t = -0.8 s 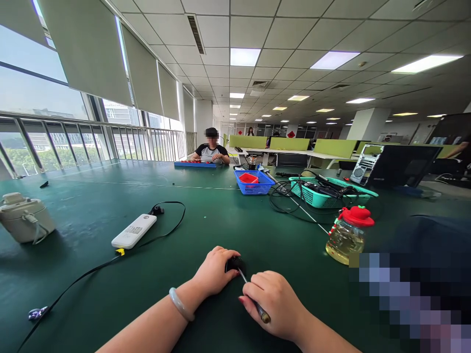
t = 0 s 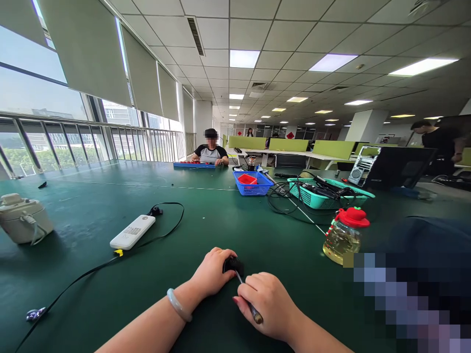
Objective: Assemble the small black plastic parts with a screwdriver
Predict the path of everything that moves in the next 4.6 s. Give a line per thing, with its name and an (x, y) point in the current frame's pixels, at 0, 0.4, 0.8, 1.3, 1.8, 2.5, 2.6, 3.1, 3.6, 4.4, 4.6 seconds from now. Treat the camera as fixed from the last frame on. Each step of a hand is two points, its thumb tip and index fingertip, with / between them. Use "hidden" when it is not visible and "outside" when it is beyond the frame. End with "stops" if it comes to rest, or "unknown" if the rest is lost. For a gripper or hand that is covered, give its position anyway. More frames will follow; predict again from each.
metal screwdriver: (247, 295) (246, 297) (247, 296) (252, 286) (265, 262) (261, 258) (262, 257) (262, 258) (264, 257) (261, 258) (260, 259)
right hand: (239, 293)/(246, 304) (239, 295)/(247, 305) (240, 294)/(246, 303) (245, 282)/(250, 292) (257, 254)/(259, 267) (261, 253)/(255, 258) (261, 253)/(255, 258) (261, 253)/(256, 259) (262, 252)/(256, 258) (260, 252)/(254, 259) (258, 253)/(253, 260)

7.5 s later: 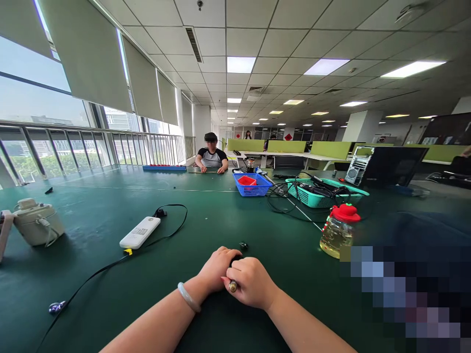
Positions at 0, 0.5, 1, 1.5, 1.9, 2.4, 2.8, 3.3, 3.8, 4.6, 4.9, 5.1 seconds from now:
metal screwdriver: (233, 277) (250, 256) (249, 263) (248, 261) (250, 256) (254, 254) (268, 242) (265, 240) (262, 241) (264, 244) (265, 246) (261, 249)
left hand: (237, 274)/(243, 258) (240, 271)/(240, 261) (243, 267)/(240, 264) (241, 267)/(239, 266) (241, 270)/(241, 263) (240, 269)/(244, 259) (235, 257)/(244, 246) (230, 256)/(234, 254) (244, 269)/(249, 255) (234, 258)/(239, 250) (241, 264)/(242, 248) (243, 268)/(245, 251)
right hand: (225, 275)/(235, 285) (241, 249)/(248, 266) (241, 256)/(251, 273) (241, 255)/(251, 271) (242, 249)/(250, 268) (247, 242)/(249, 262) (271, 228)/(264, 243) (264, 232)/(260, 240) (261, 233)/(256, 241) (263, 232)/(258, 245) (263, 231)/(259, 247) (258, 233)/(256, 251)

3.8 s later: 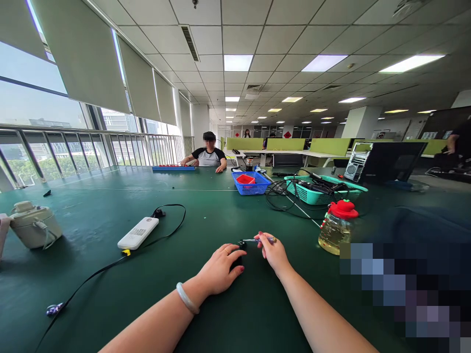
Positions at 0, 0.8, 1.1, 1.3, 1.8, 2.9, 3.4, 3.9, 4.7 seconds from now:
black plastic housing: (236, 263) (230, 258) (234, 258) (233, 260) (235, 263) (129, 272) stops
small black plastic insert: (242, 244) (243, 251) (239, 254) hidden hidden hidden hidden hidden hidden
left hand: (242, 268)/(247, 253) (231, 257)/(236, 248) (239, 262)/(240, 247) (240, 266)/(242, 249) (238, 264)/(243, 260) (125, 253)/(128, 247) (129, 257)/(127, 253) unknown
right hand: (258, 231)/(254, 239) (260, 229)/(256, 243) (260, 229)/(257, 245) (255, 231)/(253, 249) (269, 227)/(264, 243) (266, 228)/(260, 246) stops

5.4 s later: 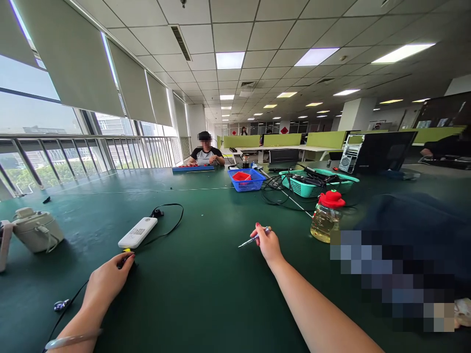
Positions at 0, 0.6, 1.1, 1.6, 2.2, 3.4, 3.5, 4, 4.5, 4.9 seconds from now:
metal screwdriver: (255, 237) (256, 237) (255, 238) (256, 237) (255, 237) (255, 237) (255, 237) (254, 240) (246, 245) (237, 257)
black plastic housing: (124, 264) (124, 264) (124, 264) (124, 264) (124, 264) (133, 266) (132, 265) (223, 252) (232, 248) (229, 250)
left hand: (132, 254)/(128, 255) (131, 255)/(126, 256) (130, 256)/(126, 257) (119, 262)/(120, 258) (115, 258)/(111, 265) (135, 263)/(130, 257) (134, 262)/(131, 256) (219, 256)/(226, 236) (238, 255)/(240, 245) (233, 256)/(240, 248)
right hand: (255, 222)/(251, 238) (255, 221)/(252, 239) (256, 222)/(252, 239) (255, 222)/(252, 238) (255, 222)/(251, 238) (256, 221)/(252, 238) (256, 221)/(252, 238) (252, 223)/(251, 242) (237, 238)/(243, 255) (228, 251)/(236, 263)

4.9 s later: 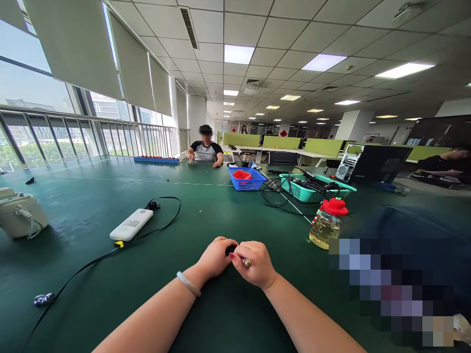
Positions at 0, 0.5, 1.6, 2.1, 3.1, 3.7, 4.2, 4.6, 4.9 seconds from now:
metal screwdriver: (240, 259) (236, 269) (238, 265) (244, 254) (241, 262) (243, 261) (245, 258) (244, 261) (244, 263)
right hand: (232, 252)/(238, 265) (222, 266)/(233, 271) (227, 258)/(236, 269) (235, 247)/(245, 263) (230, 255)/(239, 267) (233, 254)/(241, 267) (236, 250)/(244, 264) (234, 253)/(241, 266) (233, 256)/(240, 267)

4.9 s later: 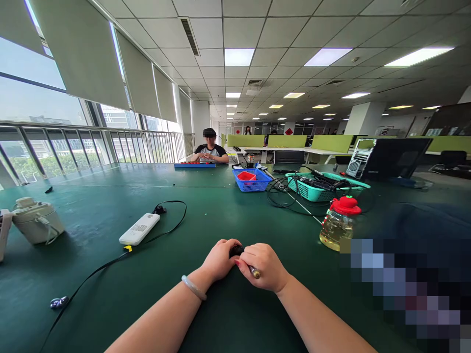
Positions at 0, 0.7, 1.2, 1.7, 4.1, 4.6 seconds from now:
metal screwdriver: (249, 267) (249, 262) (248, 266) (246, 272) (263, 242) hidden
right hand: (238, 259)/(246, 271) (239, 256)/(246, 268) (237, 258)/(244, 268) (234, 263)/(243, 271) (264, 223)/(262, 242) unknown

